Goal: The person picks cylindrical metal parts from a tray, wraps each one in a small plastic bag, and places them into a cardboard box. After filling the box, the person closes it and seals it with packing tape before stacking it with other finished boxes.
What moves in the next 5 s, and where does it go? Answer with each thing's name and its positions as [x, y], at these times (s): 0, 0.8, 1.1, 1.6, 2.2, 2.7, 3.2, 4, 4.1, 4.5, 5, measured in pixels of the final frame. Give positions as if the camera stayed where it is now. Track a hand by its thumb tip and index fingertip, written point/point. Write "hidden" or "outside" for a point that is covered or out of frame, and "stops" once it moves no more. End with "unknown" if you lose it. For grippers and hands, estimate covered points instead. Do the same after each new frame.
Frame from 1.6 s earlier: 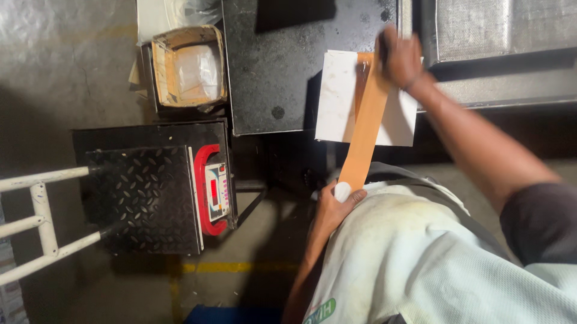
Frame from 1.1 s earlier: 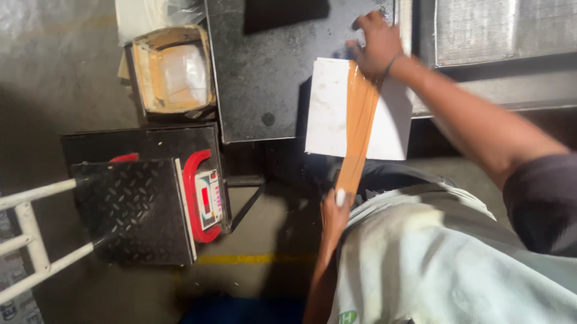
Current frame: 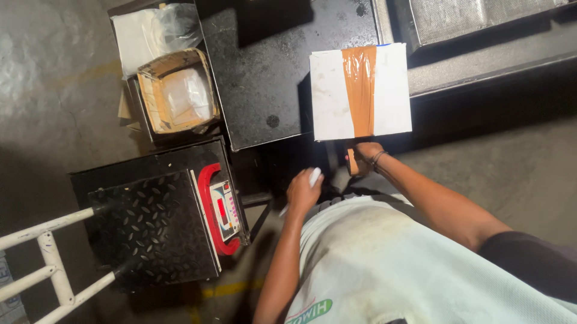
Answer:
white taped box: [361, 92] [361, 96] [373, 113] [287, 141] [149, 243] [149, 243] [190, 221] [556, 261] outside outside outside
brown tape roll: [352, 162] [262, 124] [262, 124] [262, 124] [262, 124] [262, 124] [262, 124] hidden hidden hidden hidden
bundle of folded plastic bags: [312, 179] [315, 173] [332, 198] hidden hidden [151, 284] [235, 246] [549, 177] outside outside outside
left hand: [322, 177]/[317, 173] [312, 153]/[315, 155] [330, 158]/[331, 161] [313, 207]/[299, 205] [229, 250]/[237, 244] [150, 268]/[148, 259] [227, 235]/[221, 236] [542, 203]/[538, 198] outside/[575, 204] outside outside
right hand: [346, 146]/[346, 154] [321, 109]/[317, 98] [409, 53]/[393, 63] [274, 66]/[268, 83] [149, 137]/[159, 145] [121, 152]/[130, 159] [135, 168]/[148, 182] [520, 299]/[517, 289] [570, 304]/[564, 288] outside outside

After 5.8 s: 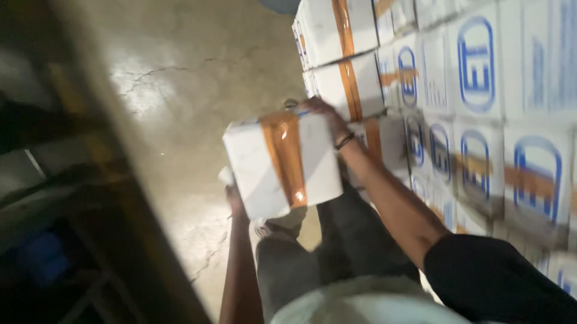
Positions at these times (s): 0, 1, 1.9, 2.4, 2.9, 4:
white taped box: [283, 164] [361, 162] hidden hidden hidden hidden
bundle of folded plastic bags: [227, 177] [288, 316] outside outside outside outside
left hand: [231, 172]/[244, 162] [283, 299]/[284, 291] outside outside outside outside
right hand: [302, 98]/[291, 93] [319, 213]/[319, 209] outside outside outside outside

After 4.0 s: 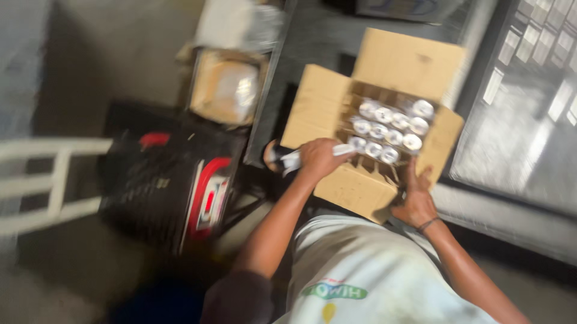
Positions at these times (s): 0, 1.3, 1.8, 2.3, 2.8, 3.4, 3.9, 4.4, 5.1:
bundle of folded plastic bags: [316, 156] [331, 146] [341, 139] [311, 143] [312, 139] [342, 153] [347, 175] [366, 175] [407, 174]
brown divided box of parts: [383, 133] [380, 133] [389, 126] [384, 130] [379, 131] [407, 146] [413, 145] stops
metal cylinder: hidden hidden hidden hidden hidden hidden [566, 100] [566, 100] [547, 86]
small clear plastic bag: hidden hidden hidden hidden hidden hidden hidden [413, 177] [427, 167]
left hand: [353, 158]/[343, 153] [341, 150]/[336, 140] [346, 145]/[343, 126] [336, 139]/[335, 134] [324, 134]/[317, 127] [351, 152]/[345, 145] [355, 156]/[364, 156] [392, 156]/[394, 152] [426, 174]/[411, 173]
right hand: [391, 210]/[417, 159] [395, 190]/[407, 177] [385, 155]/[394, 153] [389, 178]/[403, 168] [381, 193]/[394, 174] [417, 201]/[432, 183] [442, 105]/[475, 94] [431, 164]/[432, 168] [517, 99]/[539, 98]

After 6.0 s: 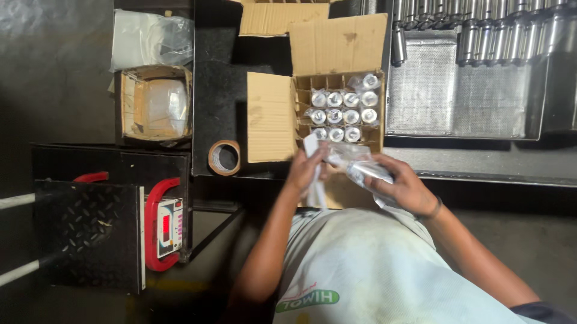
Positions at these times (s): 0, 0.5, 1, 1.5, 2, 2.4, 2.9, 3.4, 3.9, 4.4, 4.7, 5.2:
bundle of folded plastic bags: [315, 169] [300, 171] [342, 133] [328, 141] [336, 136] [293, 171] [300, 171] [345, 158] [323, 146] [322, 143] [316, 166] [285, 185]
metal cylinder: [370, 172] [322, 153] stops
metal cylinder: [398, 46] [398, 46] [398, 46] [395, 47] [375, 137] [332, 150] [327, 146] [305, 150] stops
metal cylinder: [467, 43] [467, 43] [467, 43] [467, 43] [467, 43] [467, 43] [467, 43] [467, 43] [457, 42] [362, 141] [338, 144] [302, 132]
small clear plastic bag: [359, 168] [322, 153] stops
small clear plastic bag: hidden hidden [360, 158] [350, 130] [357, 122] [326, 149] [326, 146] [305, 150] stops
small clear plastic bag: hidden hidden hidden hidden hidden hidden hidden [360, 144] [350, 132] [342, 119] [333, 142] [302, 132]
left hand: [322, 147]/[321, 145] [306, 156]/[307, 142] [348, 135]/[343, 138] [339, 139]/[328, 143] [352, 138]/[348, 132] [291, 146]/[295, 147] [302, 153]/[305, 145] [359, 141]/[352, 135] [337, 141]/[329, 144] [336, 138]/[337, 138] [319, 141]/[324, 143] [279, 157]/[287, 159]
right hand: [369, 181]/[366, 162] [336, 168]/[340, 145] [372, 152]/[373, 143] [386, 61]/[402, 55] [400, 141]/[390, 138] [336, 157]/[327, 148] [320, 154]/[322, 141] [368, 145]/[366, 118] [439, 56]/[454, 59] [384, 145]/[371, 138] [349, 145]/[345, 136] [305, 137]/[300, 127]

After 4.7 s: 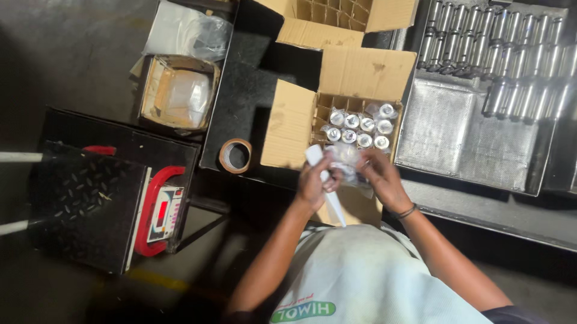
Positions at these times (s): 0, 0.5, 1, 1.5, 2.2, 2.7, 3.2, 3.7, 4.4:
bundle of folded plastic bags: [325, 183] [290, 195] [319, 186] [320, 150] [328, 156] [289, 180] [293, 184] [338, 158] [335, 159]
metal cylinder: [350, 166] [316, 148] hidden hidden [316, 152] stops
metal cylinder: [493, 99] [493, 99] [493, 99] [401, 136] [381, 162] [321, 136] stops
metal cylinder: [509, 101] [509, 101] [509, 101] [509, 101] [509, 101] [509, 101] [509, 101] [509, 101] [447, 102]
small clear plastic bag: [345, 163] [316, 148] hidden hidden [316, 152] stops
small clear plastic bag: hidden hidden [330, 143] [348, 146] [354, 139] [314, 135] [319, 137] stops
small clear plastic bag: hidden hidden hidden hidden hidden hidden hidden [353, 167] [352, 150]
left hand: [332, 159]/[336, 162] [289, 167]/[297, 171] [314, 159]/[315, 150] [333, 154]/[329, 152] [343, 155]/[340, 155] [287, 151]/[290, 155] [303, 165]/[306, 158] [357, 159]/[351, 164] [348, 154]/[342, 158]
right hand: [359, 168]/[356, 159] [317, 153]/[314, 144] [338, 157]/[341, 157] [396, 148]/[402, 127] [409, 158]/[395, 165] [322, 142]/[322, 128] [316, 141]/[322, 127] [370, 173]/[373, 158] [437, 115]/[432, 126]

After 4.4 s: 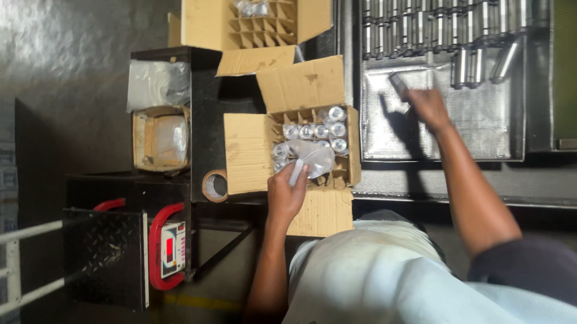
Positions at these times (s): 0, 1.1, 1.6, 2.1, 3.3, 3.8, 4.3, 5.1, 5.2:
bundle of folded plastic bags: [297, 172] [280, 207] [303, 192] [340, 181] [316, 174] [335, 184] [278, 209] [331, 182] [332, 176]
metal cylinder: [399, 86] [281, 140] stops
metal cylinder: [460, 68] [460, 68] [460, 68] [460, 68] hidden [323, 166] [288, 127] [281, 126] [281, 126]
small clear plastic bag: [315, 158] [281, 140] stops
small clear plastic bag: hidden hidden [345, 183] [363, 187] [340, 159] [309, 167] [283, 128] stops
left hand: [307, 165]/[305, 169] [277, 190]/[284, 184] [317, 174]/[321, 170] [357, 176]/[360, 190] [328, 166]/[321, 170] [336, 177]/[338, 174] [279, 184]/[284, 189] [335, 177]/[332, 186] [338, 180]/[340, 180]
right hand: [404, 97]/[405, 108] [293, 139]/[278, 124] [338, 166]/[341, 170] [356, 178]/[355, 149] [454, 87]/[469, 88] [345, 175]/[347, 158] [296, 134]/[292, 115] [338, 195]/[332, 170] [348, 183]/[347, 155]

